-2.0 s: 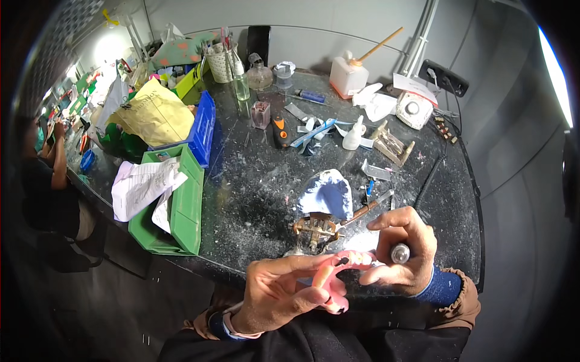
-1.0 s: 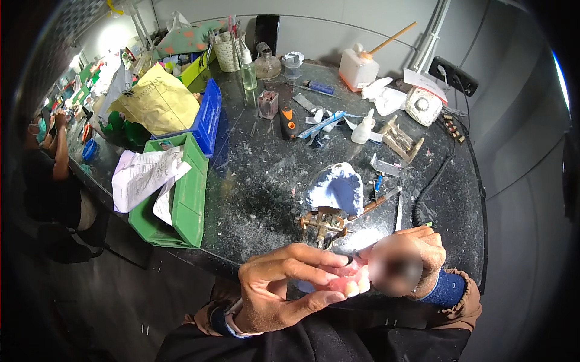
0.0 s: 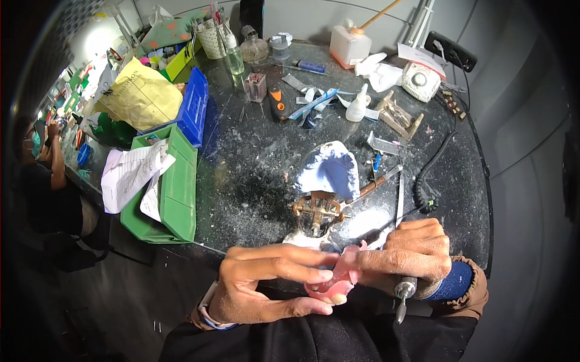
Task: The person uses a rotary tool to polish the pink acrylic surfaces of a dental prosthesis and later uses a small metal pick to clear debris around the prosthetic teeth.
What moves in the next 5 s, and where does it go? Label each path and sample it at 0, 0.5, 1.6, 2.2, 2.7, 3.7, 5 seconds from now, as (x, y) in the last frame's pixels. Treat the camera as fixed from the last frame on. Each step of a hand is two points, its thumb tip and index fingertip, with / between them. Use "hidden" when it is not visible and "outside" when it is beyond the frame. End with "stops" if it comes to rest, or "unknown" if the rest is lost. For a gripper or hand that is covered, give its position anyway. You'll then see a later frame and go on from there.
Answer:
pink acrylic partial denture: (337, 276) (340, 267) (341, 267) (338, 263) (337, 278) (315, 300) (323, 277)
corded rotary handpiece with metal bur: (407, 284) (380, 276) (378, 276) (379, 273) (403, 273) (364, 289) (381, 295)
left hand: (323, 309)/(326, 277) (337, 305)/(337, 295) (332, 303)/(330, 294) (335, 300)/(334, 293) (315, 308)/(322, 284) (318, 295)/(320, 281) (333, 272)/(330, 256)
right hand: (357, 281)/(357, 256) (343, 313)/(371, 275) (345, 317)/(381, 271) (343, 313)/(385, 268) (352, 289)/(351, 243) (337, 312)/(384, 276) (347, 277)/(360, 252)

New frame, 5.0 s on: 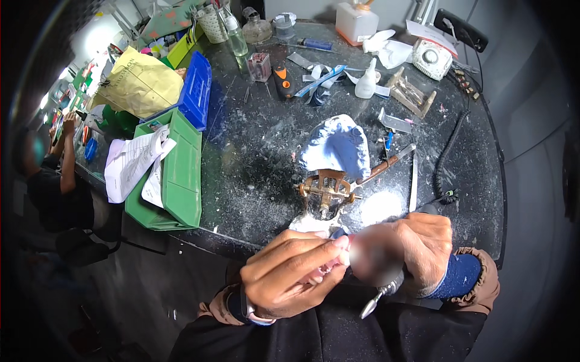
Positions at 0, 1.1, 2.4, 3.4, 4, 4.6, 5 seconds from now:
pink acrylic partial denture: (331, 262) (308, 270) (305, 272) (347, 250) (366, 258) (362, 257) (355, 255)
corded rotary handpiece with metal bur: (391, 283) (375, 250) (372, 251) (428, 258) (395, 267) stops
left hand: (341, 257)/(338, 240) (321, 263)/(325, 234) (317, 264)/(323, 233) (323, 289)/(327, 248) (345, 298)/(335, 289) (342, 299)/(336, 285) (343, 294)/(338, 278)
right hand: (356, 262)/(370, 235) (346, 279)/(385, 241) (344, 271)/(387, 239) (360, 267)/(385, 210) (347, 301)/(391, 256) (346, 303)/(393, 258) (349, 299)/(401, 255)

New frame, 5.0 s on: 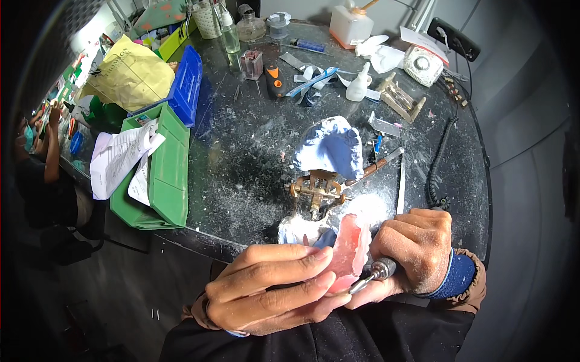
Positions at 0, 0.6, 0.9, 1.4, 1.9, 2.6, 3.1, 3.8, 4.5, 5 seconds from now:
pink acrylic partial denture: (349, 255) (341, 251) (343, 257) (335, 259) (337, 269) (313, 283) (313, 285) (315, 285) (314, 279) (316, 275)
corded rotary handpiece with metal bur: (384, 268) (419, 268) (412, 301) (409, 276) (411, 270) (375, 264) (376, 266) (375, 264) (374, 263) (375, 257)
left hand: (336, 294)/(334, 278) (333, 287)/(325, 264) (337, 292)/(326, 263) (317, 281)/(315, 252) (329, 274)/(325, 227) (317, 282)/(330, 241) (320, 284)/(333, 244) (318, 286)/(332, 248) (319, 281)/(329, 242) (318, 281)/(324, 242)
right hand: (342, 300)/(393, 255) (355, 287)/(385, 255) (377, 280)/(359, 270) (354, 264)/(364, 234) (358, 289)/(363, 255) (344, 300)/(371, 259) (346, 301)/(374, 260) unknown

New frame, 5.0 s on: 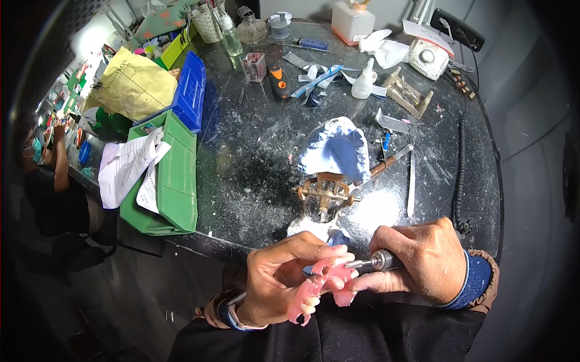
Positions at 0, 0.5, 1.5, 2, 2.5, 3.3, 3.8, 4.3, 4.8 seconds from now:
corded rotary handpiece with metal bur: (384, 260) (418, 265) (402, 299) (420, 256) (387, 259) (378, 264) stops
left hand: (326, 285)/(333, 245) (342, 282)/(339, 244) (348, 268)/(357, 236) (331, 276)/(349, 239) (335, 285)/(330, 238) (318, 297)/(324, 241) (317, 290)/(324, 240) (320, 281)/(328, 241) (325, 272)/(334, 244)
right hand: (351, 290)/(385, 253) (360, 281)/(360, 252) (370, 286)/(355, 264) (366, 291)/(375, 243) (353, 297)/(392, 249) (350, 291)/(391, 252) (348, 296)/(389, 258) (355, 294)/(385, 256) (354, 288)/(392, 257)

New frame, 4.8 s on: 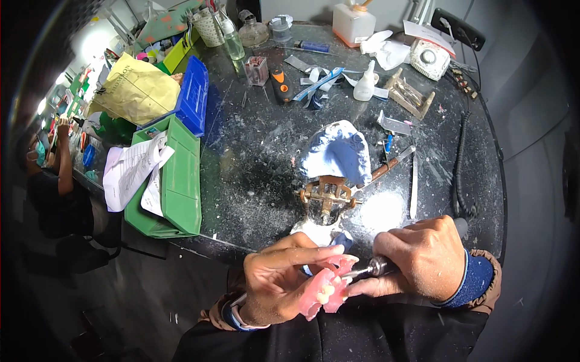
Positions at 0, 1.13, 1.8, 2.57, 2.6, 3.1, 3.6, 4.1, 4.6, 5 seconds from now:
pink acrylic partial denture: (326, 284) (320, 275) (320, 278) (317, 280) (317, 280) (318, 276) (315, 272) (329, 275) (343, 260) (348, 274)
corded rotary handpiece with metal bur: (381, 266) (385, 264) (380, 261) (379, 266) (380, 263) (391, 268) (387, 271) (409, 286) (420, 294) (397, 279)
left hand: (327, 274)/(335, 246) (328, 275)/(331, 244) (323, 276)/(325, 244) (322, 276)/(326, 246) (323, 276)/(327, 246) (326, 277)/(326, 246) (323, 279)/(315, 250) (322, 274)/(350, 240) (340, 301)/(332, 229) (343, 292)/(347, 247)
right hand: (355, 290)/(394, 258) (355, 292)/(398, 258) (349, 291)/(393, 254) (353, 290)/(391, 258) (352, 289)/(391, 257) (357, 299)/(401, 261) (350, 301)/(401, 264) (362, 295)/(358, 261) (361, 293)/(375, 271) (365, 328)/(394, 269)

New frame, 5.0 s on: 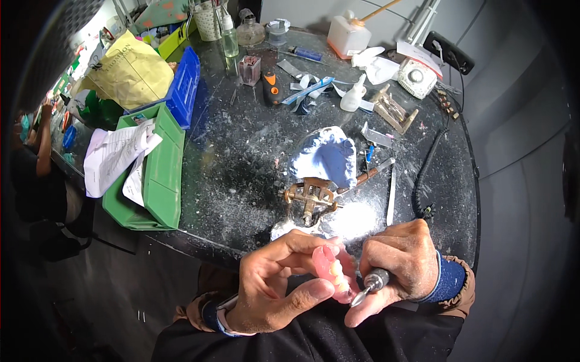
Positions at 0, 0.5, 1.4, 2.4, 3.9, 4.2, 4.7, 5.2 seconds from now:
pink acrylic partial denture: (333, 271) (330, 270) (328, 271) (326, 270) (331, 261) (331, 271) (292, 280) (286, 280)
corded rotary handpiece with metal bur: (378, 279) (369, 279) (368, 281) (371, 277) (409, 280) (401, 277) (377, 269) (360, 277)
left hand: (329, 288)/(331, 246) (327, 287)/(329, 253) (325, 295)/(325, 249) (323, 291)/(320, 248) (319, 294)/(292, 272) (259, 243)/(324, 288) (311, 309)/(318, 293) (309, 303)/(316, 287)
right hand: (349, 326)/(374, 269) (347, 325)/(367, 269) (349, 327)/(365, 269) (341, 311)/(381, 265) (363, 283)/(350, 257) (371, 277)/(351, 266) (340, 302)/(378, 255) (333, 298)/(377, 267)

